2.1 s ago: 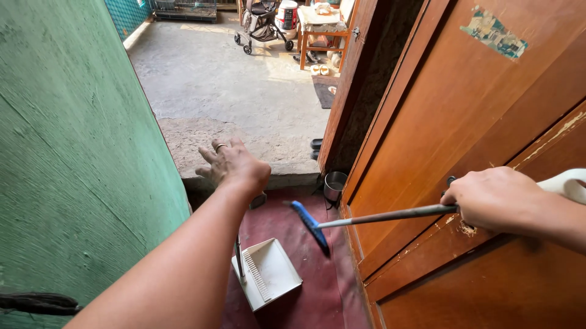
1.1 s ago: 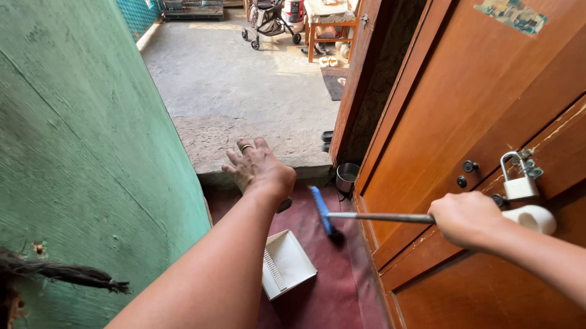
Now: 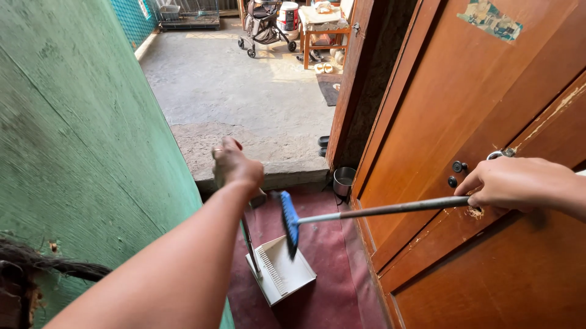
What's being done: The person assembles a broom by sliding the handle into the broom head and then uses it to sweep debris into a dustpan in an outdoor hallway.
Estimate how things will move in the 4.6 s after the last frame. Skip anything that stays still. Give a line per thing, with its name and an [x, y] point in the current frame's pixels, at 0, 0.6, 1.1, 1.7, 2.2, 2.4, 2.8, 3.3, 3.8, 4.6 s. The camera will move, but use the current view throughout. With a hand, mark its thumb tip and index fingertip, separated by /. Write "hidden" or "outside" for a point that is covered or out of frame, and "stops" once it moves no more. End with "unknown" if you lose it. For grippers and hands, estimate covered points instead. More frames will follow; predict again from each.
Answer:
broom with blue head: [385, 210] [386, 215] [360, 249] [358, 241] [387, 228] [377, 235] [382, 254] [395, 207] [395, 245] [391, 176]
white long-handled dustpan: [278, 269] [244, 183] [241, 172] [243, 188] [249, 201] [246, 208] [251, 209] [251, 218] [252, 210] [253, 219]
left hand: [248, 168]/[238, 150] [203, 62]/[198, 51] [187, 64]/[184, 51] [192, 84]/[186, 69] [194, 95]/[188, 78] [197, 100]/[191, 82] [203, 103]/[195, 87] [205, 109]/[196, 92] [211, 108]/[204, 91] [208, 111]/[198, 92]
right hand: [479, 202]/[463, 198] [469, 217]/[452, 215] [429, 243]/[412, 247] [444, 224]/[425, 226] [469, 208]/[454, 209] [471, 204]/[453, 204] [451, 236]/[440, 232] [472, 184]/[462, 186] [465, 211]/[449, 212] [467, 139]/[456, 136]

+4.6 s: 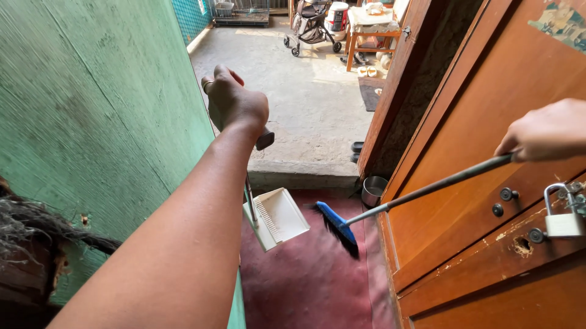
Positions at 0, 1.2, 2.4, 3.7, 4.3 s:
broom with blue head: [426, 190] [398, 188] [419, 195] [419, 193] [419, 200]
white long-handled dustpan: [276, 218] [297, 249] [312, 244] [314, 239] [318, 236]
left hand: [244, 104]/[236, 85] [274, 150]/[266, 137] [326, 148]/[306, 125] [342, 145]/[322, 117] [345, 147]/[326, 121]
right hand: [522, 160]/[509, 156] [467, 181]/[457, 179] [492, 192]/[475, 194] [499, 193]/[477, 188] [506, 202]/[487, 199]

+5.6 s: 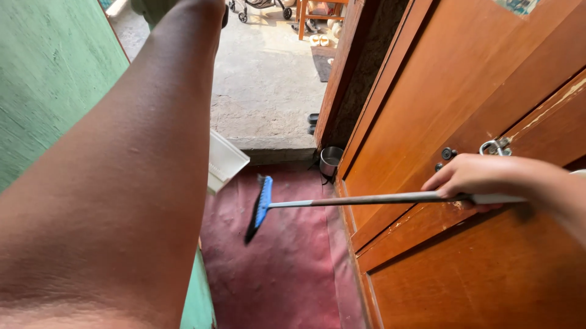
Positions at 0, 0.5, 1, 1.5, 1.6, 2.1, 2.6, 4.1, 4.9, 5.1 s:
broom with blue head: [357, 200] [369, 216] [354, 212] [384, 163] [374, 152] [349, 174] [354, 200] [354, 204] [348, 204] [360, 179]
white long-handled dustpan: [224, 160] [233, 168] [239, 183] [241, 208] [246, 215] [261, 240] [262, 239] [258, 261] [250, 267] [254, 257]
left hand: outside [185, 11]/outside [203, 36]/[189, 19] [216, 75]/[213, 55] [224, 87]/[223, 67] [238, 102]/[232, 92] [255, 115]/[243, 99] [255, 136]/[229, 111] [241, 149]/[219, 121] [243, 148]/[219, 115]
right hand: [441, 196]/[426, 195] [439, 202]/[421, 203] [420, 202]/[404, 203] [475, 141]/[461, 142] [451, 135]/[435, 133] [381, 166]/[388, 172] [395, 202]/[397, 205] [428, 193]/[409, 187] [433, 187]/[414, 183] [410, 173]/[397, 173]

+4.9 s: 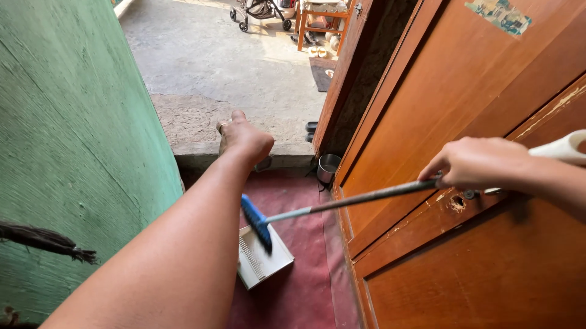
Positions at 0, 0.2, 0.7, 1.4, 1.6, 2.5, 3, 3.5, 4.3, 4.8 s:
broom with blue head: [357, 199] [369, 176] [358, 197] [360, 207] [391, 175] [322, 226] [375, 204] [343, 211] [363, 256] [391, 198]
white long-handled dustpan: [261, 258] [265, 247] [270, 253] [262, 249] [265, 235] hidden hidden [249, 142] [248, 181] [253, 200]
left hand: [256, 144]/[236, 117] [258, 143]/[235, 111] [267, 138]/[244, 113] [256, 132]/[239, 110] [246, 101]/[236, 86] unknown
right hand: [440, 184]/[422, 180] [418, 171]/[404, 172] [441, 182]/[427, 181] [452, 206]/[428, 197] [487, 174]/[473, 167] [391, 228]/[369, 225] [453, 191]/[432, 191] [404, 207]/[380, 208] [427, 230]/[403, 234] [456, 179]/[439, 182]

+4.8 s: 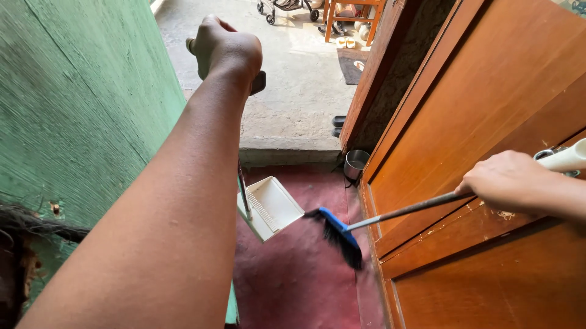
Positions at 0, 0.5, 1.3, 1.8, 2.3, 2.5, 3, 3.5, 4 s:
broom with blue head: [412, 208] [410, 161] [417, 201] [406, 204] [387, 218] [403, 196] [392, 204] [380, 234] [410, 221]
white long-handled dustpan: [270, 207] [276, 237] [288, 255] [296, 256] [298, 260] [299, 251] [301, 260] [296, 265] [299, 259]
left hand: [241, 54]/[234, 39] [267, 98]/[265, 85] [291, 132]/[286, 120] [305, 142]/[295, 122] [309, 142]/[295, 116] [309, 142]/[297, 118] [312, 146]/[299, 123] [306, 149]/[293, 125] [308, 150]/[296, 125]
right hand: [484, 192]/[464, 194] [481, 153]/[461, 148] [516, 205]/[483, 195] [504, 204]/[478, 199] [481, 212]/[449, 206] [518, 184]/[480, 179] [510, 200]/[478, 193] [460, 239]/[431, 230] [463, 230]/[462, 232]

